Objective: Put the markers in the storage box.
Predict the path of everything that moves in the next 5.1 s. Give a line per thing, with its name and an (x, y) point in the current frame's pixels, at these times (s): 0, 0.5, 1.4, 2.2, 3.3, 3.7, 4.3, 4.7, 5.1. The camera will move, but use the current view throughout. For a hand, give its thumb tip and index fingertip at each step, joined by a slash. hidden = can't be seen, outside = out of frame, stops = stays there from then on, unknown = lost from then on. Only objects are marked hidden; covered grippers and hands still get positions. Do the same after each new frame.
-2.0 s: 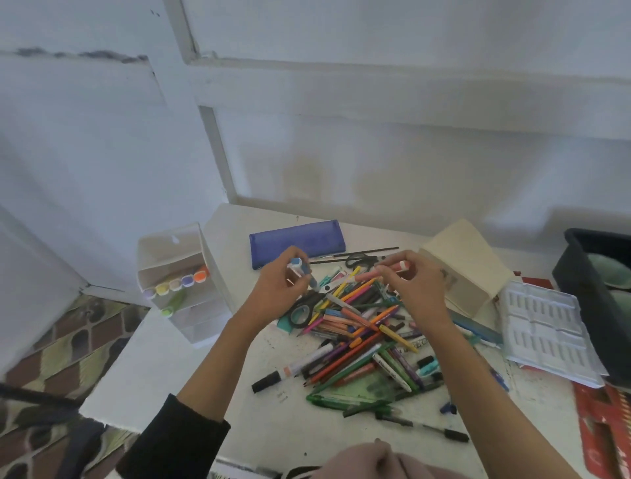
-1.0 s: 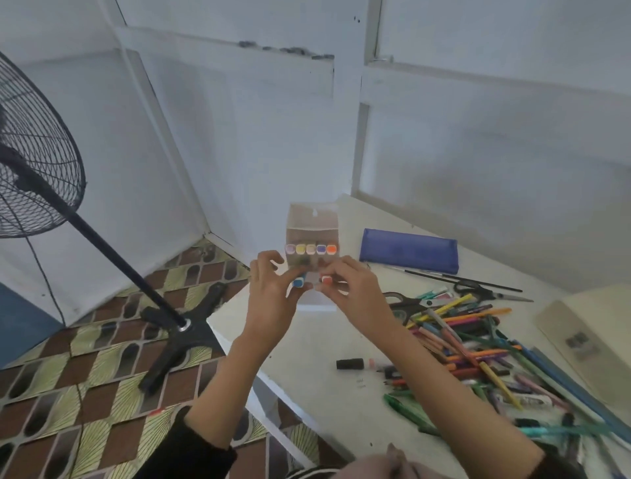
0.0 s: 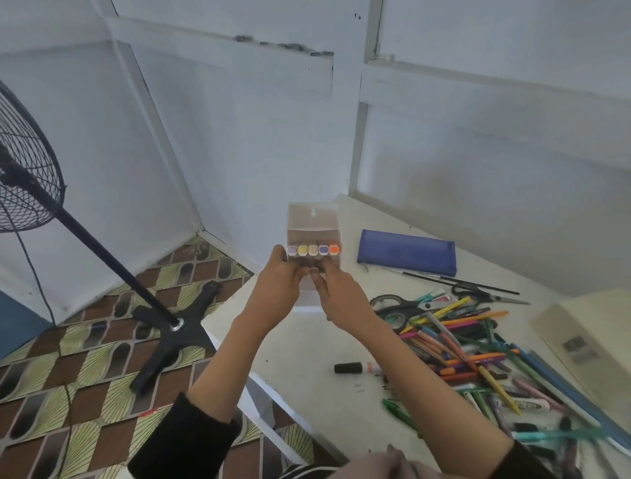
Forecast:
teal green marker: hidden hidden (434, 295) (419, 276) (341, 292) (306, 283) (323, 279) stops
pink marker: hidden hidden (436, 303) (439, 294) (387, 285) (343, 271) (343, 284) hidden hidden
left hand: (302, 263)/(312, 257) (305, 270)/(304, 259) (425, 289)/(423, 288) (405, 281)/(407, 273) (342, 291)/(342, 283) (311, 285)/(312, 275) (323, 285)/(318, 269) (324, 283)/(320, 263) (315, 271)/(317, 260)
right hand: (312, 267)/(313, 250) (319, 282)/(314, 255) (459, 292)/(449, 293) (452, 290)/(453, 292) (398, 272)/(390, 264) (351, 273)/(341, 260) (343, 286)/(336, 275) (330, 289)/(327, 270) (329, 285)/(328, 270)

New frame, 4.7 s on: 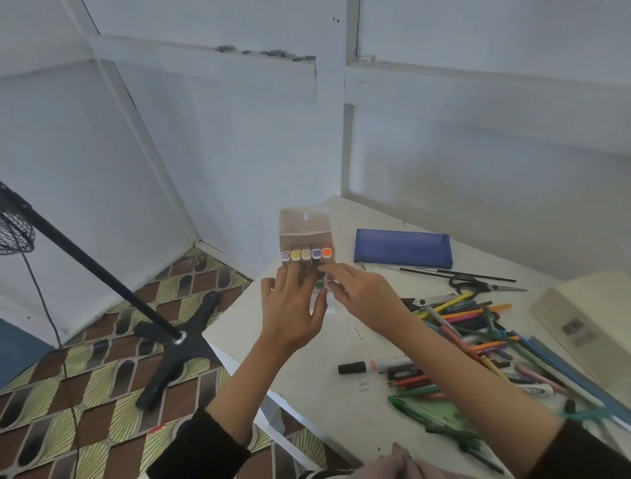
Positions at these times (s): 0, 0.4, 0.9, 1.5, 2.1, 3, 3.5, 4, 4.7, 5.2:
lavender marker: hidden hidden hidden hidden (427, 293) (427, 283) (442, 304) (446, 325) (344, 327) (290, 313)
neon yellow-green marker: hidden hidden hidden hidden (439, 304) (430, 298) (541, 303) (595, 378) (428, 349) (337, 327)
left hand: (321, 285)/(316, 266) (311, 274)/(313, 263) (313, 272)/(313, 262) (344, 313)/(359, 307) (405, 290)/(416, 276) (414, 277)/(403, 295) (429, 293)/(441, 312) (453, 338)/(462, 320) (343, 334)/(339, 329) (297, 317)/(303, 314)
right hand: (328, 290)/(324, 272) (326, 287)/(324, 272) (332, 290)/(324, 277) (450, 295)/(438, 285) (459, 299)/(461, 300) (448, 287)/(449, 283) (571, 293)/(577, 292) outside/(621, 365) (448, 346)/(444, 337) (344, 342)/(346, 329)

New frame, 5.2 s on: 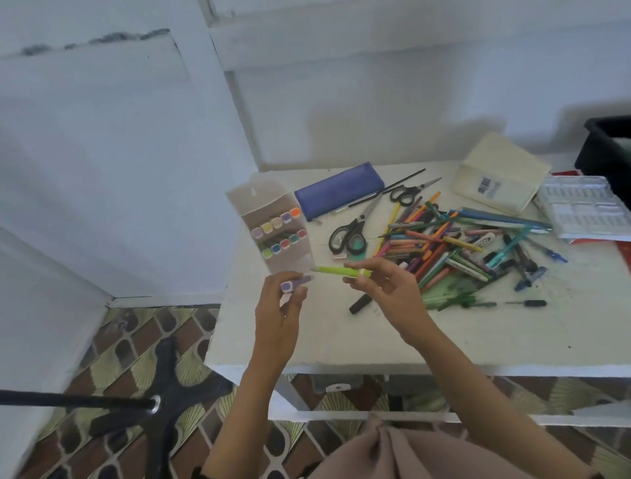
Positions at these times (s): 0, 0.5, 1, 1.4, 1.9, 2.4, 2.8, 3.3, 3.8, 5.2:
lavender marker: (295, 283) (286, 275) (283, 274) (280, 273) stops
neon yellow-green marker: (341, 271) (297, 271) (291, 268) (286, 267) (281, 265) stops
left hand: (301, 284)/(307, 276) (290, 278)/(280, 268) (282, 265)/(281, 257) (282, 271)/(280, 257) (317, 283)/(323, 264) (416, 243)/(416, 226) (396, 241)/(390, 229) (378, 259)/(386, 248) (370, 275)/(372, 270) (370, 279)/(369, 268)
right hand: (354, 279)/(351, 267) (293, 273)/(290, 265) (290, 258)/(286, 257) (290, 262)/(286, 258) (400, 244)/(385, 224) (454, 251)/(451, 244) (462, 250)/(453, 242) (489, 232)/(479, 231) (497, 250)/(485, 241) (501, 248)/(490, 242)

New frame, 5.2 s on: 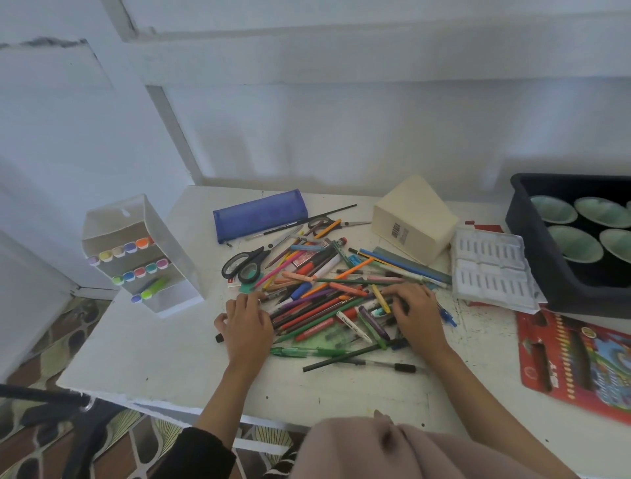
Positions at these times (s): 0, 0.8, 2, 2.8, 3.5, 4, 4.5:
small red and white eraser: (234, 284) (234, 284) (234, 284) hidden hidden (227, 298) (203, 298)
teal eraser: (247, 285) (247, 285) (247, 285) (247, 285) (256, 287) (261, 285) (253, 285)
left hand: (256, 315)/(259, 303) (256, 313)/(259, 302) (253, 310)/(261, 302) (232, 287)/(215, 260) (250, 295)/(245, 270) (237, 296)/(235, 279) (204, 292)/(220, 296)
right hand: (395, 300)/(383, 292) (396, 300)/(384, 295) (359, 263)/(347, 260) (299, 276)/(289, 273) (253, 297)/(254, 272) (261, 299)/(248, 259) (253, 302)/(251, 279)

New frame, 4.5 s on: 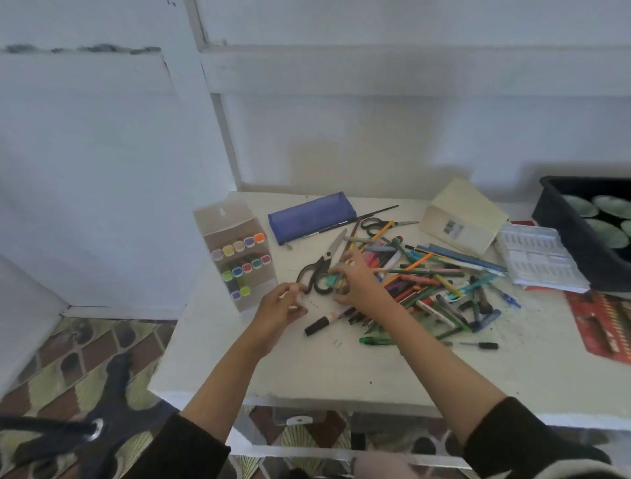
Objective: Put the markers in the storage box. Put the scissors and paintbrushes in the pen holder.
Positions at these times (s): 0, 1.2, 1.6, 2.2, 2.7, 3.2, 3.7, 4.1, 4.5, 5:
small red and white eraser: (293, 293) hidden hidden hidden (246, 299) stops
teal eraser: (334, 279) (263, 293) (264, 292) stops
cream pen holder: (463, 217) (463, 217) (463, 217) (463, 217) (463, 217) (463, 217) (468, 214) (458, 202) (467, 198) (478, 205)
left hand: (296, 287)/(308, 290) (255, 294)/(244, 309) (251, 302)/(246, 303) (251, 306)/(248, 301) (324, 303)/(326, 302) (456, 269)/(463, 267) (457, 210)/(441, 200) (462, 194)/(417, 189) (451, 202)/(448, 192) (467, 205)/(453, 198)
right hand: (336, 295)/(331, 274) (270, 295)/(267, 291) (275, 299)/(265, 292) (281, 295)/(267, 279) (426, 280)/(416, 272) (524, 279)/(518, 255) (488, 227)/(491, 218) (461, 230)/(451, 217) (475, 210)/(469, 189) (485, 222)/(473, 205)

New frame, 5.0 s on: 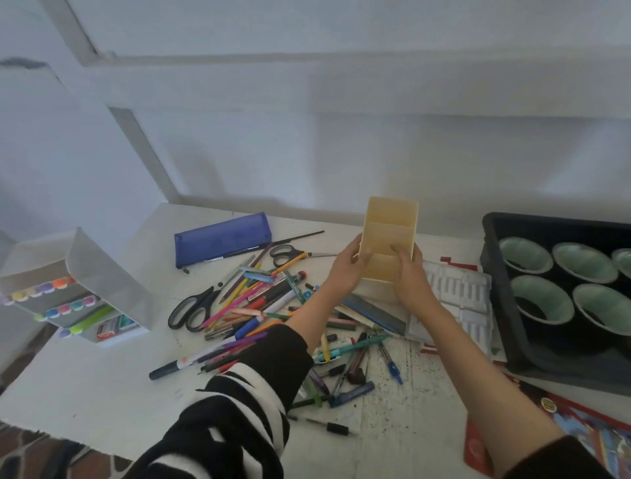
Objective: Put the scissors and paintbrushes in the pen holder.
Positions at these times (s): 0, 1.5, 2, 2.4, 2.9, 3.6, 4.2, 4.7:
cream pen holder: (387, 247) (375, 251) stops
large black scissors: (203, 301) (206, 297) (204, 276) (263, 248) (336, 211) (353, 210) (374, 186) (388, 201)
small black scissors: (293, 255) (297, 254) (298, 225) (381, 190) (414, 178) hidden hidden (399, 211)
left hand: (372, 247)/(368, 234) (213, 301)/(200, 289) (209, 277)/(205, 273) (267, 238)/(287, 253) (338, 186)/(361, 224) (305, 202)/(323, 219) (369, 203)/(371, 188) (241, 271)/(252, 262)
right hand: (398, 268)/(392, 244) (323, 253)/(321, 250) (319, 230)/(315, 228) (374, 223)/(375, 199) (409, 182)/(406, 185) (365, 238)/(378, 194) (384, 198)/(385, 187) (336, 234)/(320, 231)

